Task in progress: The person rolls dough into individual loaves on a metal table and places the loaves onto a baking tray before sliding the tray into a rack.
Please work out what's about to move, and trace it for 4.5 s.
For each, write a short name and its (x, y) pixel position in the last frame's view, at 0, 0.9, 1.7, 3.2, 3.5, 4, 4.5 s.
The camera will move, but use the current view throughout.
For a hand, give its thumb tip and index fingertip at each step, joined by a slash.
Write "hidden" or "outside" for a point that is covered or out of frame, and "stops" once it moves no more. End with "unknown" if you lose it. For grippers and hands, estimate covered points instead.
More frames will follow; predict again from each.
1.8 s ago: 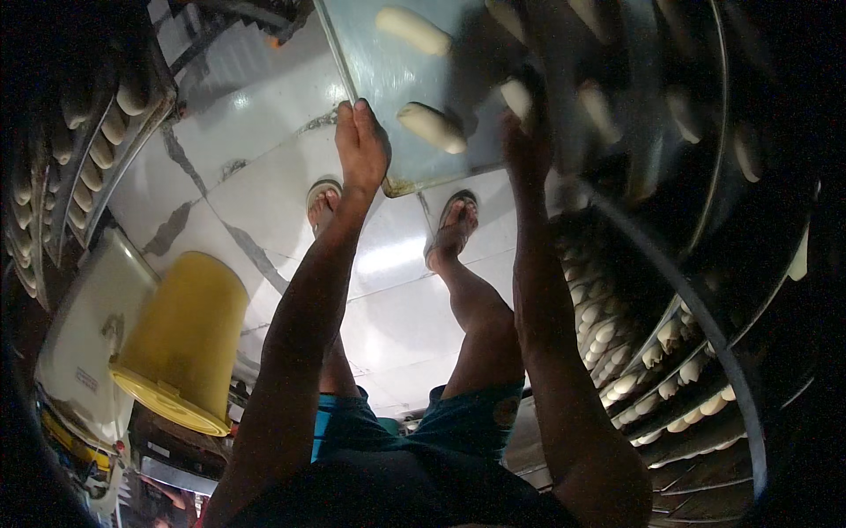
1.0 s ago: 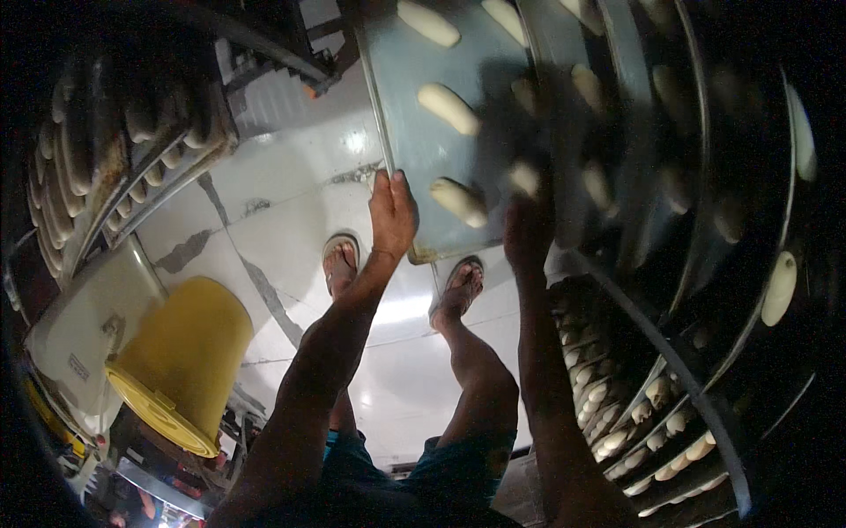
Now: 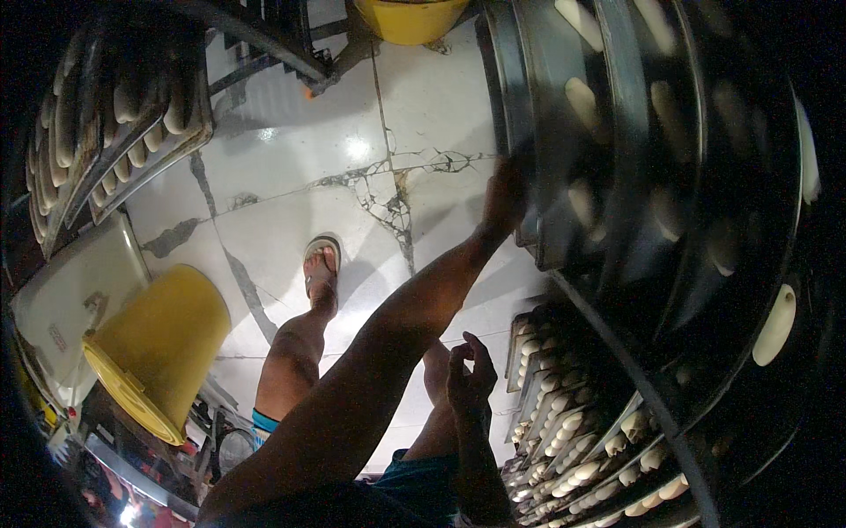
metal baking tray with loaves: (516, 132) (561, 118) (561, 118) hidden hidden hidden hidden
left hand: (523, 173)/(516, 161) (506, 180)/(505, 160) (229, 337)/(232, 330) (375, 471)/(387, 435) (390, 468)/(398, 436) (388, 491)/(389, 467) (353, 509)/(346, 487)
right hand: (452, 346)/(463, 331) (450, 354)/(456, 345) (469, 339)/(482, 322) (355, 198)/(369, 169) (287, 370)/(285, 351) (234, 407)/(231, 398) (245, 455)/(242, 447)

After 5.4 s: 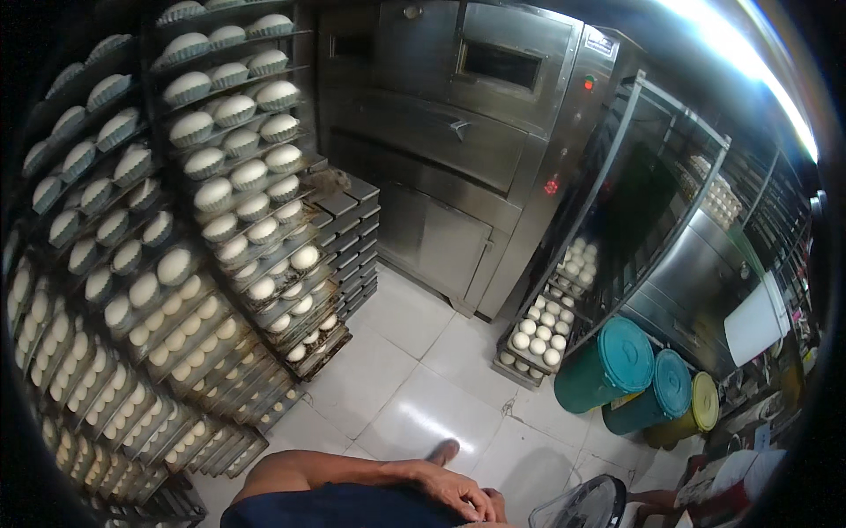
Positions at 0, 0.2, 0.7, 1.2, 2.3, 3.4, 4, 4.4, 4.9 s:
left hand: (478, 516)/(477, 522) (471, 463)/(459, 467) (536, 388)/(516, 402) (511, 414)/(485, 413) outside unknown
right hand: (478, 492)/(477, 494) (472, 467)/(473, 471) (525, 410)/(526, 414) (372, 510)/(358, 510) outside unknown

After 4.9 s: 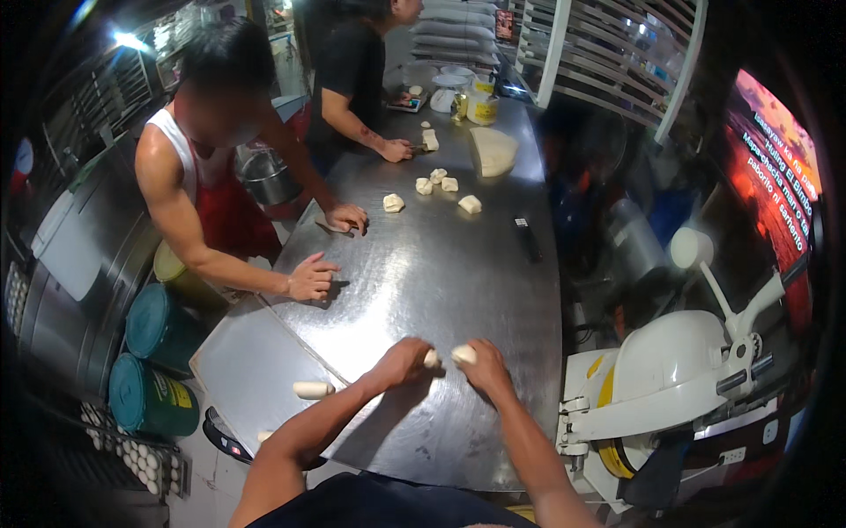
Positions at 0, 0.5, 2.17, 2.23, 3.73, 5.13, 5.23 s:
pale dough piece: (431, 358) hidden (400, 436) (402, 435) (405, 432) (420, 427) (426, 420)
pale dough piece: (464, 354) hidden (504, 450) (505, 451) (499, 442) (490, 441) (486, 430)
left hand: (436, 368)/(426, 355) (433, 378)/(409, 348) (449, 408)/(449, 384) (448, 414)/(448, 388) (446, 393)/(442, 378) (433, 429)/(422, 408) (435, 421)/(426, 406)
right hand: (461, 363)/(467, 348) (471, 383)/(497, 358) (477, 401)/(491, 380) (478, 402)/(492, 381) (486, 388)/(500, 374) (481, 425)/(498, 424) (479, 420)/(498, 421)

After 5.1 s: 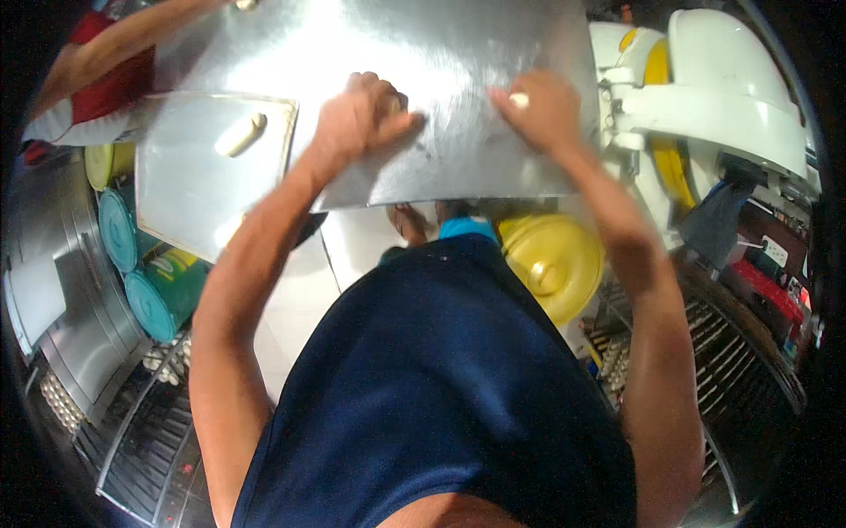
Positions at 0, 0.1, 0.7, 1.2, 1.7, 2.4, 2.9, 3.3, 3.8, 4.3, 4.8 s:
pale dough piece: (386, 106) (396, 96) (400, 101) (396, 91) (400, 90) (407, 89) (411, 114) (399, 92) (399, 104) hidden hidden
pale dough piece: (521, 100) (510, 90) (517, 101) (513, 97) (523, 109) (518, 93) (527, 124) (531, 95) (543, 102) (537, 113) (511, 85)
left hand: (418, 114)/(392, 90) (418, 103)/(398, 87) (424, 89)/(404, 80) (424, 84)/(401, 75) (428, 106)/(403, 89) (428, 96)/(409, 86) (430, 120)/(413, 67) (426, 93)/(393, 58) (416, 104)/(395, 71) (447, 136)/(410, 82) (455, 55)/(407, 19)
right hand: (488, 94)/(514, 91) (483, 90)/(511, 91) (483, 87)/(512, 86) (485, 93)/(513, 91) (488, 105)/(514, 99) (489, 89)/(508, 80) (493, 136)/(525, 79) (487, 107)/(506, 69) (490, 108)/(501, 77) (485, 146)/(505, 90) (486, 93)/(502, 44)

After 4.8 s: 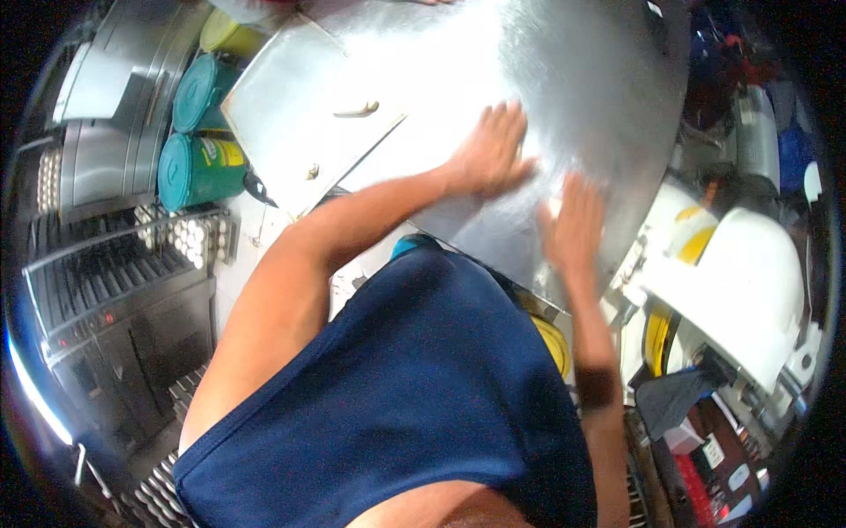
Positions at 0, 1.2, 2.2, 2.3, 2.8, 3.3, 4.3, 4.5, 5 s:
pale dough piece: hidden (277, 127) (260, 133) stops
pale dough piece: (560, 209) (307, 72) (302, 81) stops
pale dough piece: hidden hidden outside outside outside outside (452, 122) (442, 164) (471, 162)
pale dough piece: hidden outside outside outside outside outside (554, 132) (557, 248) (546, 249)
left hand: (537, 163)/(522, 114) (278, 140)/(283, 113) (313, 119)/(301, 90) (371, 103)/(367, 76) outside outside (440, 140)/(453, 114) (444, 187)/(450, 147) (478, 191)/(473, 139)
right hand: (540, 204)/(575, 174) (323, 83)/(327, 63) (590, 104)/(615, 88) (594, 102)/(621, 88) (581, 93)/(611, 80) (577, 97)/(608, 81) (550, 149)/(556, 121) (546, 261)/(559, 230) (518, 257)/(566, 233)

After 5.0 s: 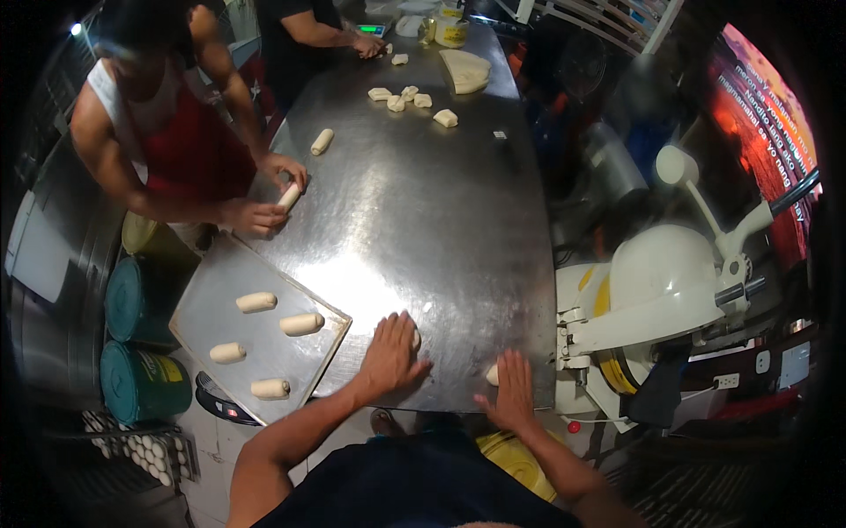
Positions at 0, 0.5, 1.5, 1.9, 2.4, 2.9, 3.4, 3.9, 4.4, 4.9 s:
pale dough piece: (412, 339) (405, 340) (390, 343) (387, 345) (384, 348) (393, 343) (402, 338) (411, 333) (418, 320) (415, 323)
pale dough piece: (494, 375) (489, 332) (505, 357) (505, 360) (505, 364) (503, 359) (500, 353) (498, 347) (497, 338) (493, 340)
left hand: (426, 359)/(407, 321) (436, 301)/(413, 263) (439, 320)/(429, 294) (432, 344)/(429, 311) (423, 314)/(415, 307) (422, 325)/(404, 318) (422, 338)/(405, 327) (429, 339)/(411, 321) (431, 335)/(418, 311) (429, 329)/(413, 318)
right hand: (477, 391)/(503, 356) (477, 330)/(503, 300) (467, 323)/(478, 303) (470, 335)/(482, 306) (480, 316)/(487, 300) (486, 333)/(496, 330) (491, 337)/(501, 334) (486, 338)/(496, 330) (484, 335)/(498, 328) (476, 337)/(491, 332)

